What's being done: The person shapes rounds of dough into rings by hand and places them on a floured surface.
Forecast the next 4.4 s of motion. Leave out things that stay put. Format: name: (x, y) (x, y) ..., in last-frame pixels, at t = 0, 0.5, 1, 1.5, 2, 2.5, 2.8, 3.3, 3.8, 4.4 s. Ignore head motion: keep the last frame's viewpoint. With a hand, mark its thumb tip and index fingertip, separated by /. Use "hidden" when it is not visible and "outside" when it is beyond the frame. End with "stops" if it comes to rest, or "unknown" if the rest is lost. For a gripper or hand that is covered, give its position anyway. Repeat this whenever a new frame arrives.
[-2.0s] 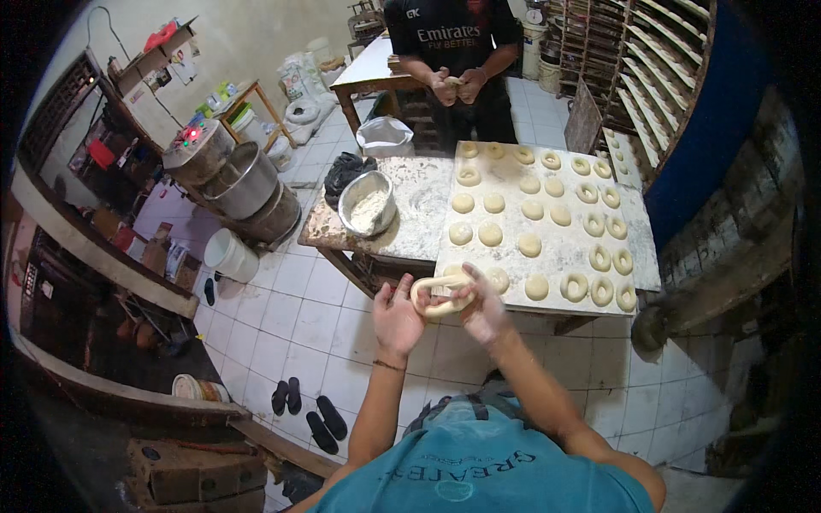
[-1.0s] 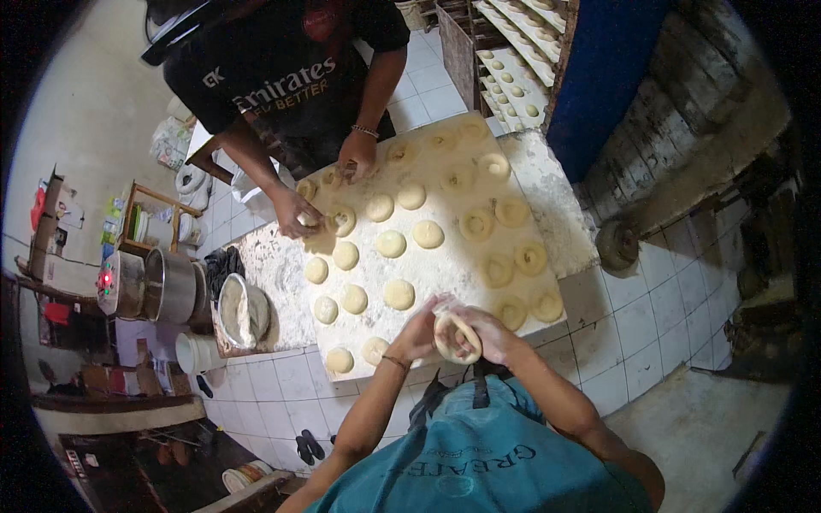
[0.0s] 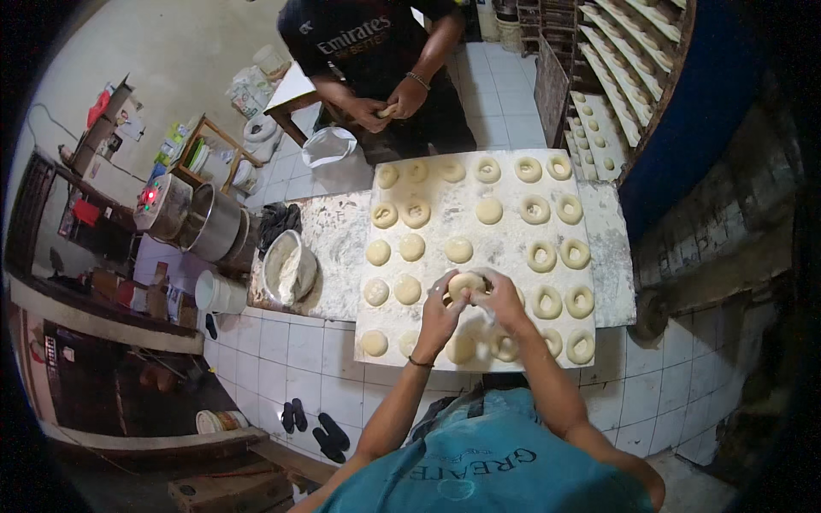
dough piece: (502, 317) (507, 300) stops
dough piece: (466, 285) (361, 362) (336, 401) (458, 305) (506, 267) (504, 252) stops
dough piece: (462, 348) (462, 348) (462, 348) (462, 348) (462, 348) (460, 349) (460, 352) (367, 398) (331, 422) (360, 436)
left hand: (466, 293)/(455, 273) (348, 350)/(337, 330) (287, 364)/(324, 342) (421, 288)/(436, 274) (493, 242)/(489, 235) (466, 267)/(456, 251) (446, 331)/(443, 317) (371, 396)/(356, 378) (317, 426)/(311, 404) (326, 405)/(352, 403)
right hand: (469, 292)/(469, 278) (381, 362)/(378, 348) (348, 371)/(332, 374) (496, 284)/(487, 280) (518, 246)/(514, 245) (458, 355)/(450, 346) (464, 357)/(456, 346) (381, 395)/(378, 377) (349, 418)/(342, 402) (378, 406)/(359, 392)

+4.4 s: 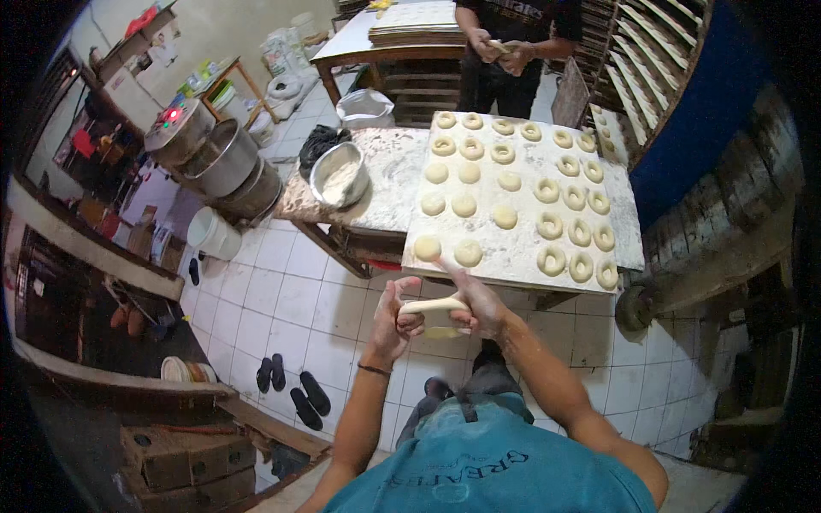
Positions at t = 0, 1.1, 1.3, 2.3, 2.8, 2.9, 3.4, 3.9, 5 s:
dough piece: (435, 315) (513, 255) stops
dough piece: (504, 215) (499, 224) (503, 231) (348, 288) (398, 303) (411, 270) (511, 258) (515, 217) (515, 217)
dough piece: (509, 181) (509, 181) (509, 181) (509, 181) (509, 181) (509, 181) (509, 181) (509, 181) (442, 258)
left hand: (395, 283)/(423, 284) (492, 267)/(475, 247) (491, 250)/(476, 235) (329, 288)/(331, 264) (373, 263)/(402, 263) (373, 240)/(404, 240) (492, 228)/(508, 243) (507, 234)/(501, 212) (447, 265)/(438, 241)
right hand: (466, 273)/(436, 268) (503, 230)/(495, 218) (504, 238)/(502, 227) (366, 283)/(364, 265) (402, 254)/(395, 247) (441, 239)/(423, 228) (529, 237)/(513, 239) (530, 202)/(535, 193) (449, 257)/(445, 242)

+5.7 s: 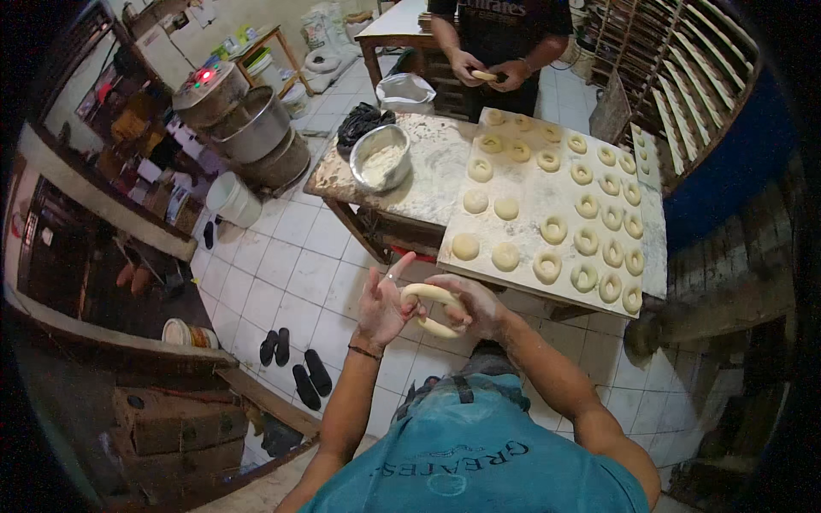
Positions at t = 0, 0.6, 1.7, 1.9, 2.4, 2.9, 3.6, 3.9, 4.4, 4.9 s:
dough piece: (434, 309) (550, 238) (557, 194) stops
dough piece: (505, 256) hidden (497, 270) (500, 258) (459, 294) (433, 334) (489, 300) (508, 281) (508, 269) (507, 258)
dough piece: (466, 246) (466, 246) (466, 246) (466, 246) (466, 246) (466, 246) (466, 246) (466, 246) (459, 248) (502, 250)
left hand: (383, 270)/(423, 264) (514, 225)/(538, 229) (488, 226)/(479, 220) (492, 259)/(486, 253) (456, 301)/(445, 277) (383, 309)/(415, 303) (448, 283)/(473, 283) (487, 253)/(484, 252) (471, 285)/(451, 277) (495, 260)/(483, 249)
right hand: (455, 276)/(428, 281) (569, 219)/(561, 219) (508, 277)/(501, 269) (501, 270)/(497, 259) (465, 300)/(462, 286) (456, 292)/(434, 279) (514, 274)/(507, 277) (529, 266)/(518, 265) (460, 251)/(458, 240) (500, 265)/(495, 251)

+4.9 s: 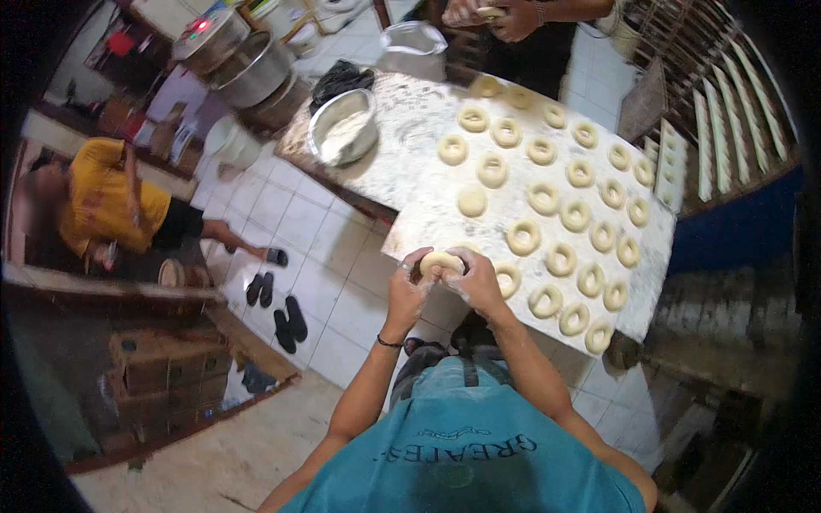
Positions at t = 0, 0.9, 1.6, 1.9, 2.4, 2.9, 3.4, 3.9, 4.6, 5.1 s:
dough piece: (441, 263) (367, 345) (416, 265) (421, 244) (412, 238) stops
left hand: (437, 269)/(429, 251) (330, 301)/(363, 291) (391, 231)/(399, 226) (416, 242)/(397, 227) (331, 314)/(323, 300) (323, 318)/(316, 301) (368, 275)/(365, 257) (412, 263)/(413, 245) (438, 261)/(439, 245) (438, 260)/(438, 243)
right hand: (442, 275)/(443, 256) (405, 315)/(385, 299) (437, 253)/(436, 238) (450, 231)/(447, 221) (469, 239)/(472, 250) (500, 203)/(504, 208) (468, 233)/(467, 223) (484, 262)/(486, 250) (502, 274)/(505, 260) (499, 272)/(502, 258)

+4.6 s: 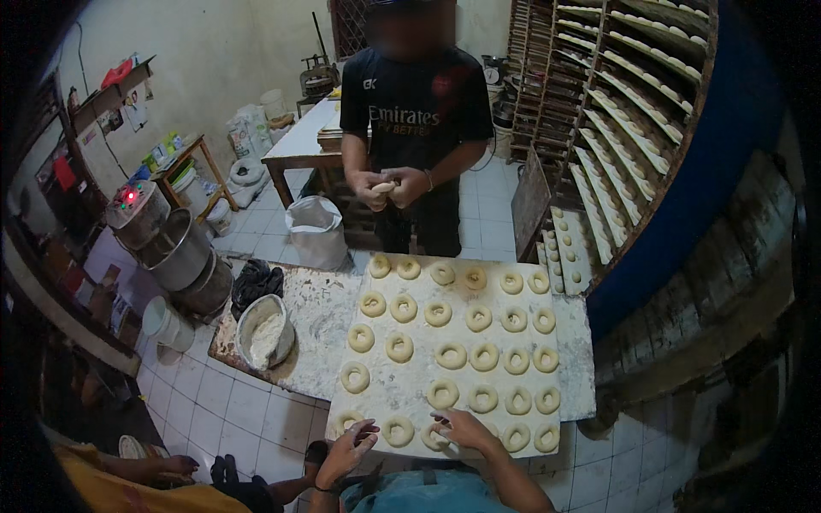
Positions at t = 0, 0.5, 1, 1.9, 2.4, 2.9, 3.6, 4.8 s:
dough piece: hidden hidden hidden hidden hidden hidden (537, 409) (532, 438)
left hand: (374, 437)/(372, 423) (373, 437)/(370, 422) (370, 442)/(371, 431) (383, 499)/(381, 495) outside outside outside (386, 504)/(383, 502)
right hand: (434, 429)/(434, 416) (431, 429)/(431, 415) (435, 433)/(435, 419) (571, 471)/(568, 466) (516, 505)/(509, 500) outside outside (538, 434)/(543, 421)

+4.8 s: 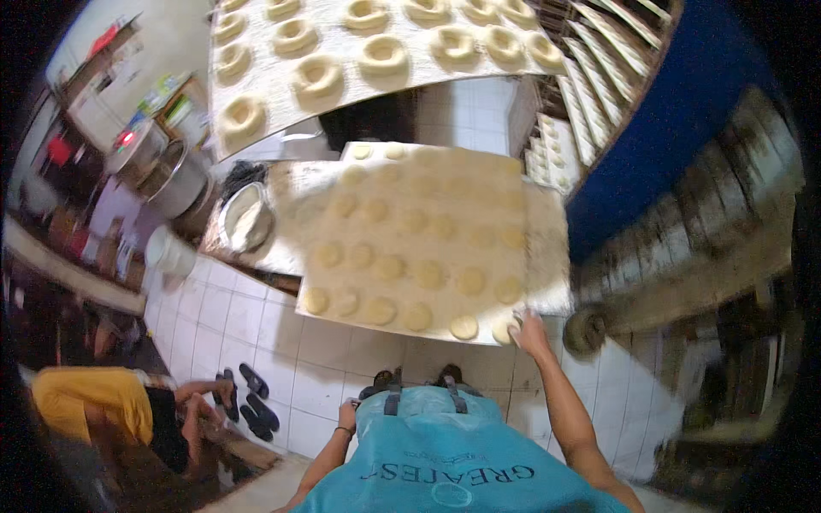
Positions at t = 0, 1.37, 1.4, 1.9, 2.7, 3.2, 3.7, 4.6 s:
dough piece: (505, 331) (264, 346) (262, 345) (261, 339) (289, 352) (425, 314) (502, 340) (508, 324)
left hand: (359, 404)/(357, 401) (267, 349)/(258, 325) (265, 351)/(257, 327) (261, 342)/(250, 316) (252, 308)/(291, 312) (396, 283)/(412, 285) (500, 315)/(497, 304) (433, 317)/(429, 304)
right hand: (512, 327)/(518, 313) (272, 357)/(274, 338) (271, 355)/(272, 337) (275, 345)/(275, 328) (311, 310)/(294, 299) (461, 305)/(455, 303) (537, 332)/(522, 328) (496, 297)/(500, 285)

